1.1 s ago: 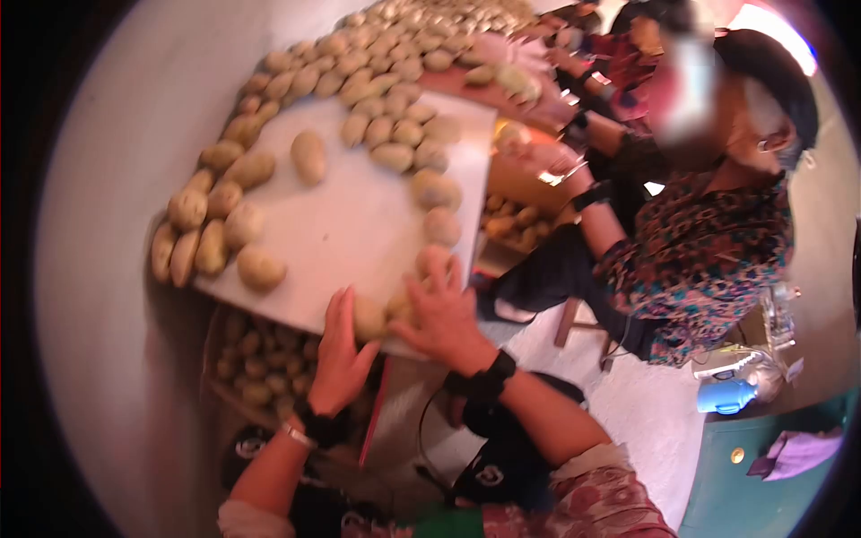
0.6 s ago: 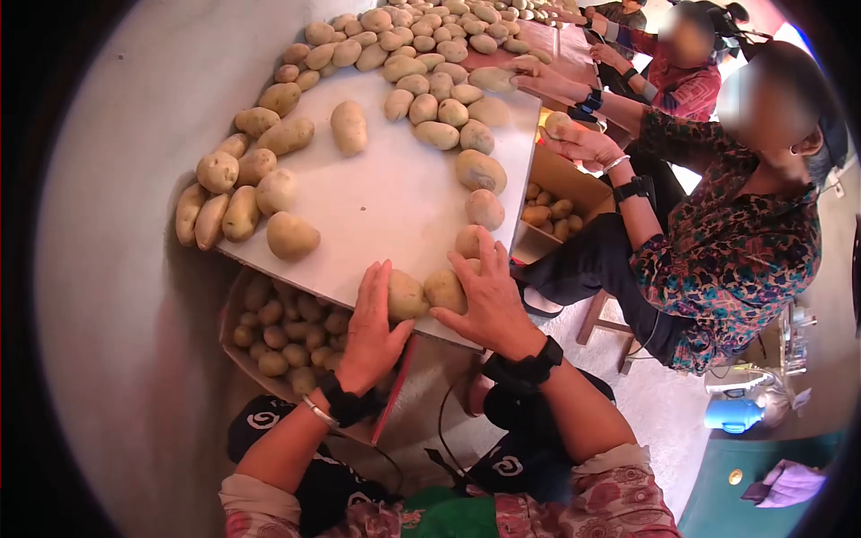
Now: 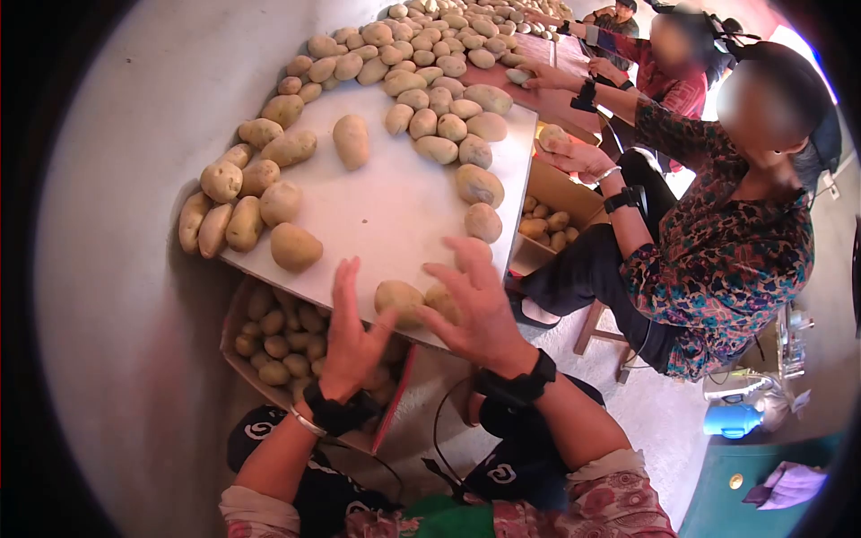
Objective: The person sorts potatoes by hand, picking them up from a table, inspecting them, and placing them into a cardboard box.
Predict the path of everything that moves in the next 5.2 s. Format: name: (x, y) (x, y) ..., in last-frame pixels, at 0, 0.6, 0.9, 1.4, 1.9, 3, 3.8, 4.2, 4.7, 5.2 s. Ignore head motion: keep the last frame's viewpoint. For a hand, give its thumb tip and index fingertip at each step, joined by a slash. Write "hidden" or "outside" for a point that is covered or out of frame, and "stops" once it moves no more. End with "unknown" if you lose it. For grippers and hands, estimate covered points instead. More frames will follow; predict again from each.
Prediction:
large oval potato: hidden hidden hidden hidden hidden (291, 397) (378, 298) (402, 291) (399, 273) (379, 266)
yellowish-brown potato: hidden hidden hidden hidden hidden (305, 375) (438, 271) (437, 267) (437, 263) (436, 260)
left hand: (390, 313)/(355, 261) (183, 292)/(186, 280) (138, 305)/(143, 295) (137, 313)/(140, 301) (144, 307)/(147, 289) (172, 304)/(177, 284) (422, 339)/(423, 296) (445, 344)/(464, 295) (435, 334)/(445, 272) (425, 327)/(424, 268)
right hand: (424, 313)/(433, 268) (381, 443)/(374, 436) (353, 431)/(340, 420) (267, 383)/(270, 374) (281, 412)/(295, 388) (305, 371)/(267, 362) (460, 312)/(461, 270) (456, 314)/(457, 276) (444, 307)/(450, 262) (426, 293)/(434, 257)

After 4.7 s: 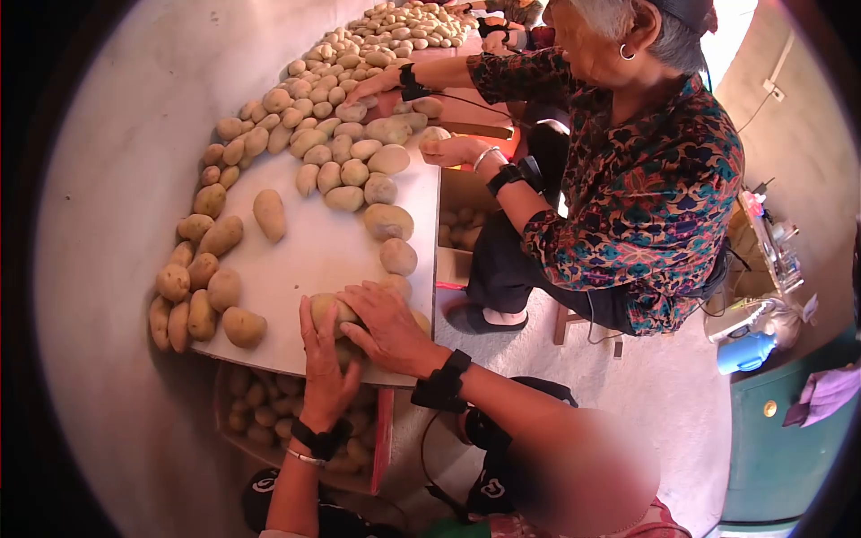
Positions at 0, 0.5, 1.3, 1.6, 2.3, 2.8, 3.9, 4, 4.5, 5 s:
pale tan potato: hidden hidden hidden hidden hidden hidden (322, 285) (333, 274) (361, 264) (354, 249)
left hand: (348, 358)/(331, 304) (342, 354)/(323, 304) (327, 339)/(293, 292) (208, 321)/(203, 306) (322, 397)/(312, 376) (332, 374)/(320, 354) (329, 308)/(322, 276) (341, 291)/(336, 262) (361, 289)/(357, 269) (318, 315)/(316, 293)
right hand: (347, 333)/(341, 294) (337, 326)/(335, 292) (347, 329)/(349, 265) (344, 294)/(349, 254) (289, 369)/(283, 360) (302, 401)/(296, 387) (369, 365)/(372, 304) (368, 366)/(371, 305) (361, 344)/(368, 289) (360, 305)/(375, 265)

